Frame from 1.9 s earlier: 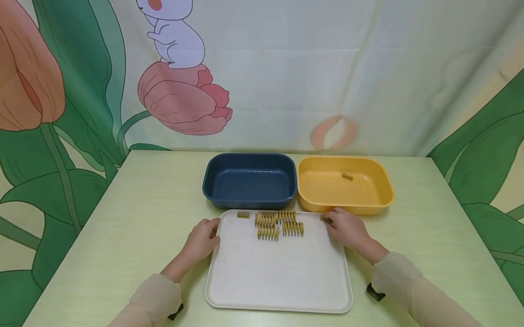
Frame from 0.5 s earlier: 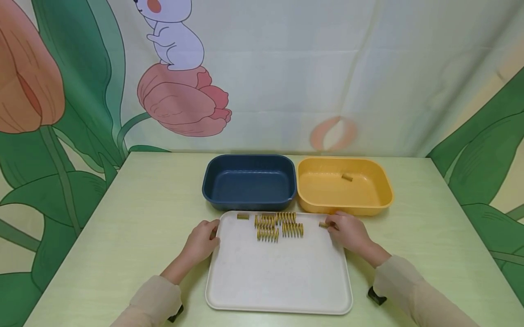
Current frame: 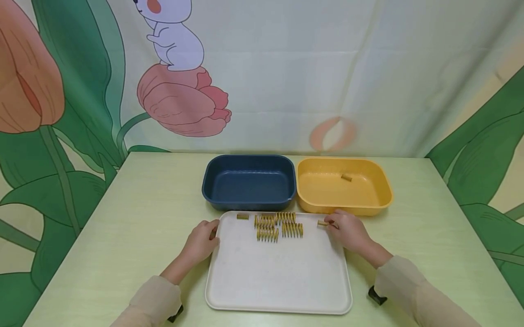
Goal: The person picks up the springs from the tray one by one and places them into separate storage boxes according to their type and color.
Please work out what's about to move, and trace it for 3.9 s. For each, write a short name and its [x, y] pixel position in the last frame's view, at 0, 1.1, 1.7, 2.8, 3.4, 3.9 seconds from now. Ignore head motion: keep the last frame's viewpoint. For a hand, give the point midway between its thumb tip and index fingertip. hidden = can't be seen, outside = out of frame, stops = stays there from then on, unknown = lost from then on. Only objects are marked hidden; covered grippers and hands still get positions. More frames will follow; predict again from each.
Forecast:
small gold spring: [323, 223] [322, 220] [321, 215] [323, 206] [324, 202] [323, 198]
right hand: [314, 218] [313, 215] [312, 212] [314, 204] [316, 200] [315, 197]

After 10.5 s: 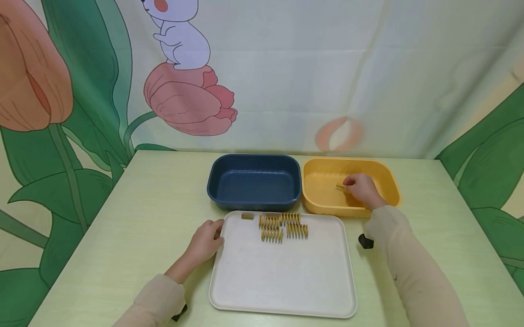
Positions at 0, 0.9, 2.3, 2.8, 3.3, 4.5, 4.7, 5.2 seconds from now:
right hand: [328, 185] [329, 187] [333, 182] [333, 182] [331, 182] [328, 188] [327, 189] [325, 197]

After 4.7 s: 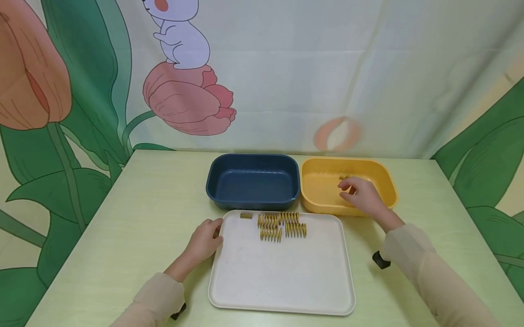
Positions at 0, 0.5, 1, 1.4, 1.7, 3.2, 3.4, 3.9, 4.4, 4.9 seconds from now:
right hand: [325, 189] [323, 196] [323, 205] [326, 214] [326, 217] [328, 229] stops

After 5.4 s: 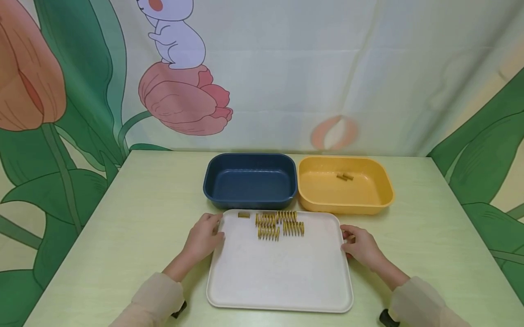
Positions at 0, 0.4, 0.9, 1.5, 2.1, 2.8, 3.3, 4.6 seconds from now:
left hand: [221, 218] [229, 215] [237, 215] [244, 215] [250, 214] [254, 212] stops

